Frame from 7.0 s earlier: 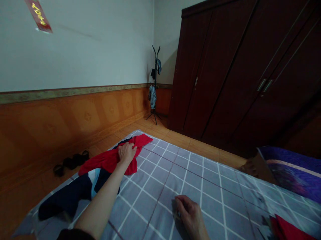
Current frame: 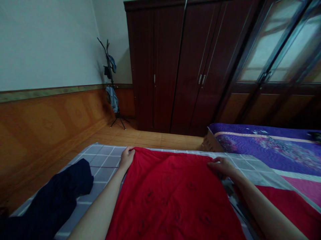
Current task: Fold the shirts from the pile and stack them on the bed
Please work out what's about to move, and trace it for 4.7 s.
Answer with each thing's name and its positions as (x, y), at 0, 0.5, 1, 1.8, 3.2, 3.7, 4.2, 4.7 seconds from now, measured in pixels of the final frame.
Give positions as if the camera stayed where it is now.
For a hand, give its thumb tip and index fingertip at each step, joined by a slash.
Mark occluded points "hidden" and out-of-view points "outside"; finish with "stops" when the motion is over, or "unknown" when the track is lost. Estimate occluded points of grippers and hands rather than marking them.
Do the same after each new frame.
red T-shirt with cartoon eyes: (172, 203) (170, 208) stops
left hand: (133, 150)/(136, 148) (136, 149)/(135, 146) (132, 149)/(132, 150) (131, 150)/(130, 151) (129, 152)/(128, 155) (142, 154)/(142, 146) (141, 157)/(139, 149) (132, 153)/(129, 147)
right hand: (208, 163)/(211, 166) (210, 162)/(210, 163) (212, 159)/(211, 160) (213, 160)/(213, 166) (211, 160)/(211, 164) (203, 161)/(199, 153) (197, 164)/(196, 155) (193, 166)/(195, 155)

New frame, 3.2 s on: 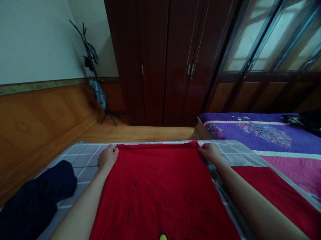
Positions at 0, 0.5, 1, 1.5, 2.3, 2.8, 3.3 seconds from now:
left hand: (117, 148)/(116, 151) (130, 149)/(131, 141) (130, 152)/(128, 144) (120, 149)/(117, 143) (116, 179)/(117, 171) (134, 161)/(126, 152) (122, 182)/(117, 167)
right hand: (199, 148)/(200, 151) (192, 149)/(188, 142) (186, 153)/(185, 145) (182, 155)/(184, 145) (182, 155)/(184, 146) unknown

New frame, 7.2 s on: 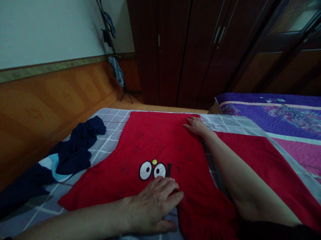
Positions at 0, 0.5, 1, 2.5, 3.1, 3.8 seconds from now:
red T-shirt with cartoon eyes: (157, 155) (158, 155) (158, 155) (158, 152) (160, 145) (157, 153)
left hand: (178, 226)/(183, 197) outside outside/(235, 224) (137, 148)/(134, 136) stops
right hand: (184, 125)/(186, 122) (184, 125)/(187, 121) (183, 123)/(185, 120) (133, 132)/(137, 125) (115, 129)/(122, 123) (176, 127)/(184, 121)

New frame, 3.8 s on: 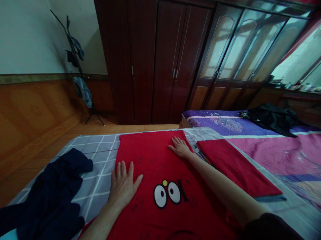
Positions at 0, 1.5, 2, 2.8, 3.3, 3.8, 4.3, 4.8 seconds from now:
left hand: (140, 176)/(131, 162) (137, 175)/(130, 162) (99, 219)/(99, 211) outside outside outside outside outside
right hand: (170, 143)/(173, 137) outside outside/(114, 222) outside outside outside (136, 209)/(126, 197) (126, 212)/(120, 207)

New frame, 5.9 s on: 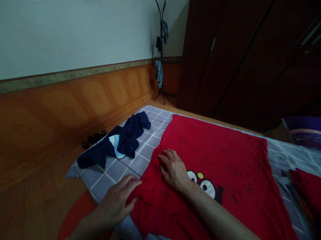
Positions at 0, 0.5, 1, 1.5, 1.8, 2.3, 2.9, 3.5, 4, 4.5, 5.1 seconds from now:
red T-shirt with cartoon eyes: (206, 167) (207, 168) (206, 168) (207, 168) (207, 168) (206, 168) (211, 171) (200, 168) stops
left hand: (131, 197)/(144, 183) (130, 196)/(141, 193) (129, 195)/(137, 200) (132, 198)/(139, 201) (142, 192)/(145, 196) (159, 193)/(164, 174) (176, 192)/(181, 174) outside outside (234, 236)/(255, 239) outside
right hand: (163, 164)/(158, 158) (167, 162)/(163, 162) (160, 172)/(153, 162) (150, 186)/(146, 169) (158, 170)/(156, 156) (166, 158)/(166, 149) (178, 154)/(179, 147) outside outside outside outside

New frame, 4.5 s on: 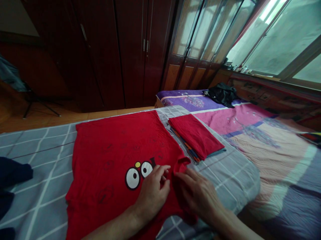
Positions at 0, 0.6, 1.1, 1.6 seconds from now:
left hand: (168, 181)/(174, 170) (172, 204)/(187, 190) (176, 213)/(191, 200) (178, 214)/(191, 201)
right hand: (187, 183)/(177, 173) (206, 198)/(197, 197) (178, 158)/(175, 158) (179, 158)/(174, 153)

